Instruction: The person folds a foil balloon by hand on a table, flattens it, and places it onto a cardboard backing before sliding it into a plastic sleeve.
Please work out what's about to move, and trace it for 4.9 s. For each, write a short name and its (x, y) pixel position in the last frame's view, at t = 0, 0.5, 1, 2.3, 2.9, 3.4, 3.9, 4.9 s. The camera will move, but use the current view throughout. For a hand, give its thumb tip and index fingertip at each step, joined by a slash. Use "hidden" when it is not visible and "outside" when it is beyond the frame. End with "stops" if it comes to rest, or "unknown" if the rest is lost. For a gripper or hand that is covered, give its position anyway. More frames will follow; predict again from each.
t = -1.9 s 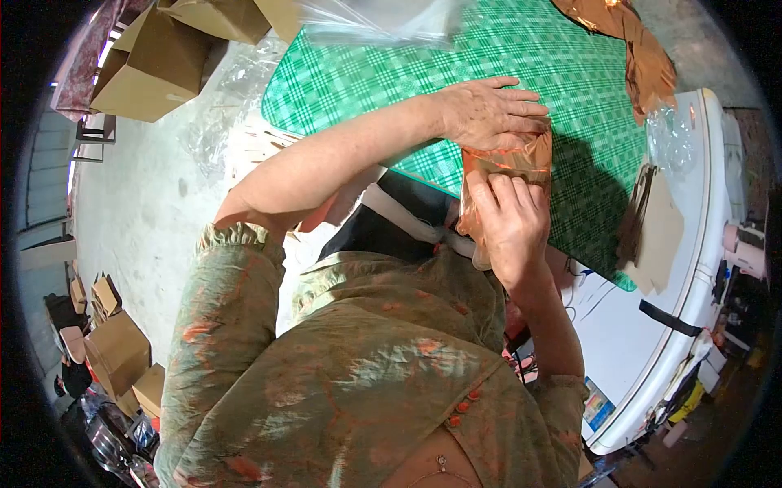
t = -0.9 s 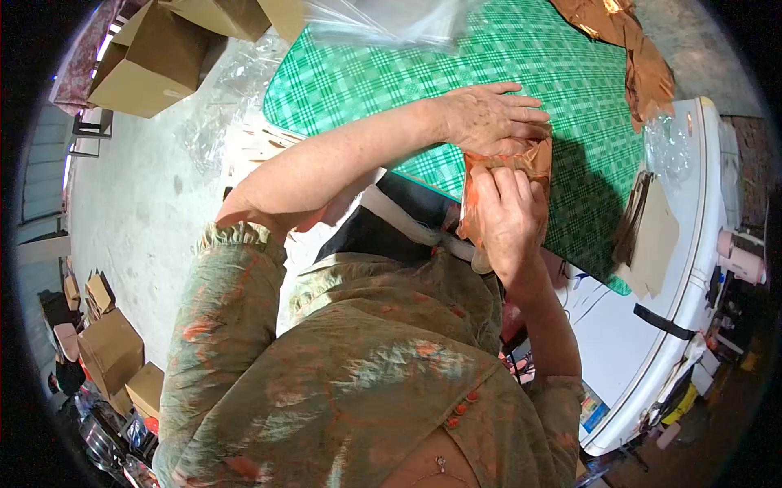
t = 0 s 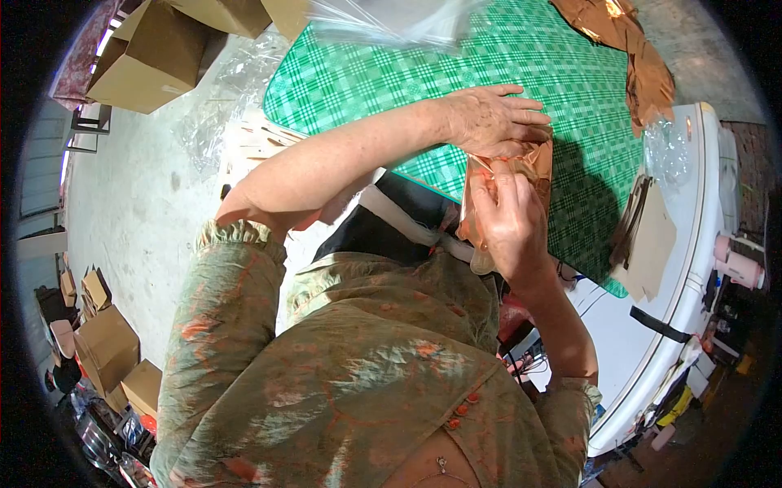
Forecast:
copper foil balloon: (510, 166) (510, 166) (509, 164) (522, 180) (520, 191) (499, 190) (505, 197) (500, 197)
left hand: (516, 151)/(542, 135) (518, 154)/(540, 137) (516, 151)/(542, 135) (522, 179)/(556, 137) (513, 185)/(541, 158) (514, 185)/(542, 167) (522, 192)/(550, 162) (511, 194)/(540, 182)
right hand: (483, 197)/(481, 175) (473, 204)/(482, 180) (484, 189)/(483, 161) (468, 209)/(477, 178) (470, 211)/(479, 184) (537, 224)/(542, 200) (518, 222)/(547, 176) (512, 242)/(517, 216)

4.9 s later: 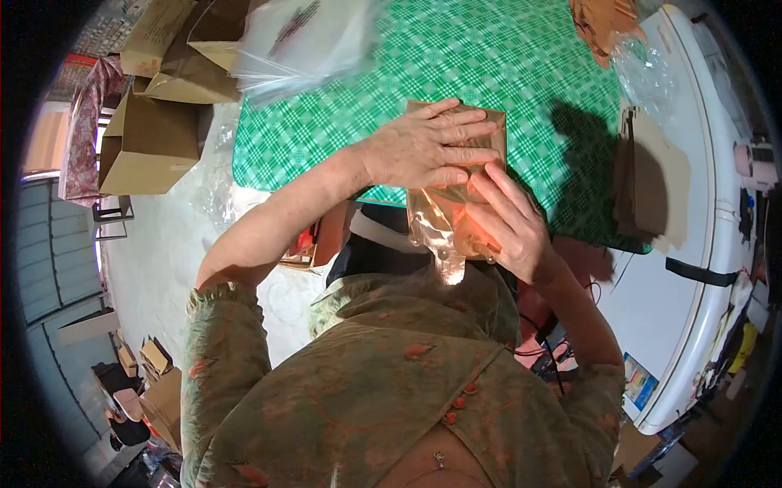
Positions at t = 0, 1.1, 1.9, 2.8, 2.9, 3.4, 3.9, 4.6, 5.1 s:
copper foil balloon: (453, 189) (452, 174) (454, 172) (456, 176) (456, 170) (457, 147) stops
left hand: (465, 183)/(496, 159) (402, 234)/(438, 191) (415, 214)/(438, 191) (412, 214)/(434, 193) (415, 214)/(432, 192) (422, 201)/(408, 179) (425, 192)/(418, 178) (426, 161)/(416, 156) (421, 160)/(410, 156)
right hand: (483, 231)/(475, 203) (478, 226)/(477, 212) (478, 219)/(477, 202) (494, 214)/(494, 199) (496, 210)/(497, 193) (494, 188)/(502, 190) (495, 184)/(503, 187) (495, 176)/(502, 170) (492, 178)/(501, 165)

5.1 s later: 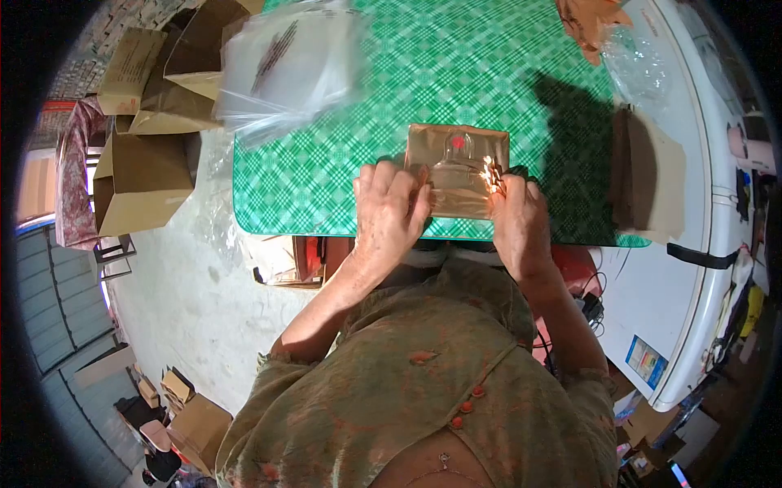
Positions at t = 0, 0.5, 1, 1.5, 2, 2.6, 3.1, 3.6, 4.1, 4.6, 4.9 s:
copper foil balloon: (457, 172) (457, 169) (459, 170) (459, 169) (459, 168) (458, 167) (460, 167) (459, 168) (463, 167) (467, 172) (467, 185)
left hand: (424, 190)/(413, 188) (473, 231)/(482, 178) (479, 245)/(474, 168) (472, 231)/(473, 167) (475, 228)/(475, 163) (469, 209)/(484, 161) (467, 207)/(482, 159) (469, 208)/(483, 161) (470, 207)/(478, 154) (471, 204)/(465, 144) (471, 221)/(464, 163)
right hand: (494, 198)/(502, 184) (499, 198)/(500, 186) (502, 198)/(508, 178) (461, 252)/(486, 190) (459, 245)/(479, 189) (461, 248)/(479, 185) (471, 244)/(493, 180) (476, 222)/(496, 164) (476, 186)/(489, 137) unknown

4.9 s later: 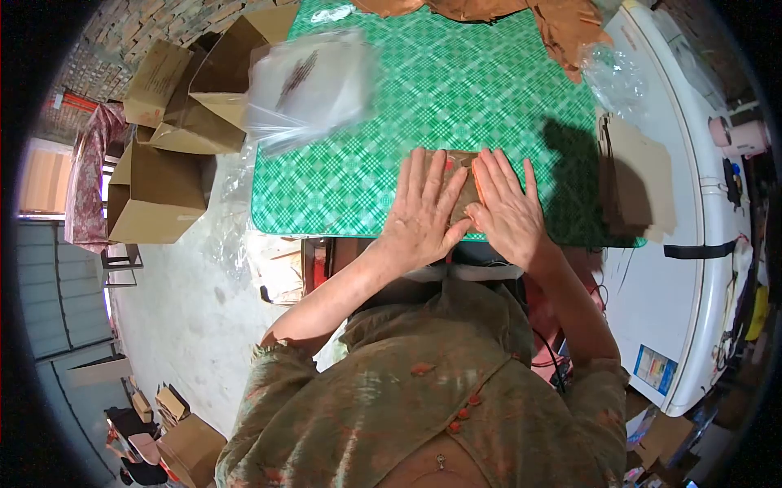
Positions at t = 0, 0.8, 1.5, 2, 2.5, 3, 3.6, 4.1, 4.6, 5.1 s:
copper foil balloon: (463, 190) (456, 198) (455, 195) (455, 194) (461, 193) (456, 245) (422, 242) (390, 220) (406, 175) (417, 178)
cardboard backing card: (640, 177) (640, 177) (640, 177) (640, 177) (640, 177) (642, 178) (616, 157) (466, 132) (467, 148) (467, 148)
left hand: (468, 222)/(459, 169) (471, 245)/(475, 183) (445, 251)/(468, 208) (442, 244)/(465, 201) (431, 228)/(463, 206) (421, 273)/(449, 242) (389, 268)/(405, 234) (346, 227)/(366, 223) (371, 166)/(388, 177) (388, 167)/(407, 163)
right hand: (471, 206)/(481, 160) (484, 249)/(480, 210) (482, 245)/(480, 211) (482, 240)/(479, 211) (528, 204)/(557, 163) (619, 167)/(620, 169) (589, 142)/(588, 143) (448, 121)/(455, 110) (454, 63)/(460, 57) (320, 16)/(324, 13)

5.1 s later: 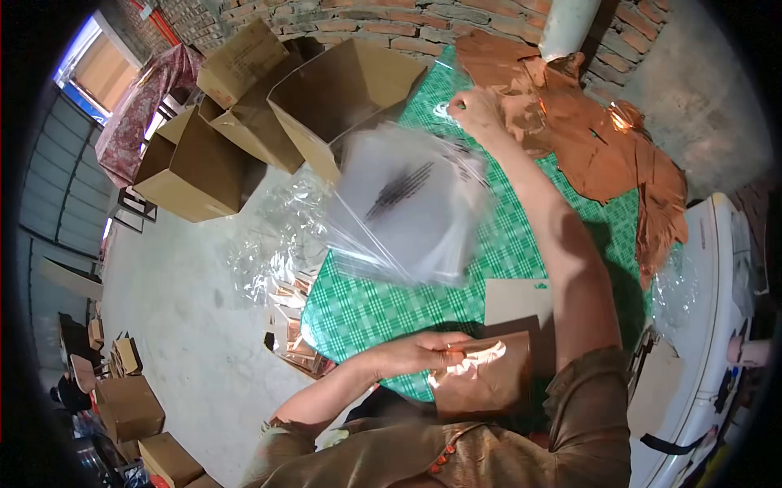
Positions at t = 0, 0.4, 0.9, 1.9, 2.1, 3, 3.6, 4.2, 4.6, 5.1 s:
copper foil balloon: (483, 375) (483, 374) (486, 371) (537, 365) (542, 365) (535, 346) (539, 349) (542, 349) (548, 354) (547, 354)
cardboard backing card: (528, 320) (528, 320) (528, 320) (528, 320) (528, 320) (528, 320) (528, 320) (520, 338) stops
small clear plastic straw: (448, 109) (457, 92) (547, 271) hidden hidden hidden hidden hidden (577, 304) (571, 305)
left hand: (464, 360)/(477, 347) (460, 356)/(475, 345) (464, 355)/(479, 336) (545, 338)/(543, 324) (546, 337)/(552, 329) (520, 335)/(519, 333) (522, 353)/(530, 321) (543, 373)/(556, 330) stops
right hand: (446, 111)/(451, 108) (455, 90)/(456, 90) (556, 273)/(557, 266) (593, 321)/(595, 303) (585, 329)/(573, 325) (562, 305)/(563, 306) (561, 307)/(562, 307) (565, 302)/(567, 304) stops

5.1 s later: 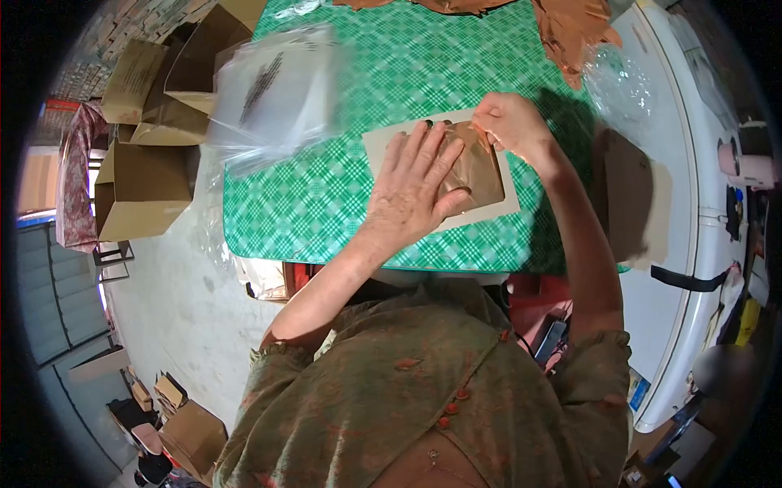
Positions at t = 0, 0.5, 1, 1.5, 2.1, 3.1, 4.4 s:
left hand: (466, 195)/(458, 140) (462, 193)/(459, 141) (466, 193)/(460, 140) (467, 196)/(463, 143) (476, 197)/(486, 142) (477, 197)/(486, 144) (468, 180)/(480, 145)
right hand: (472, 117)/(476, 122) (474, 121)/(480, 124) (472, 129)/(483, 125) (479, 130)/(484, 125) (482, 133)/(480, 131) (503, 160)/(489, 152) (509, 188)/(495, 168)

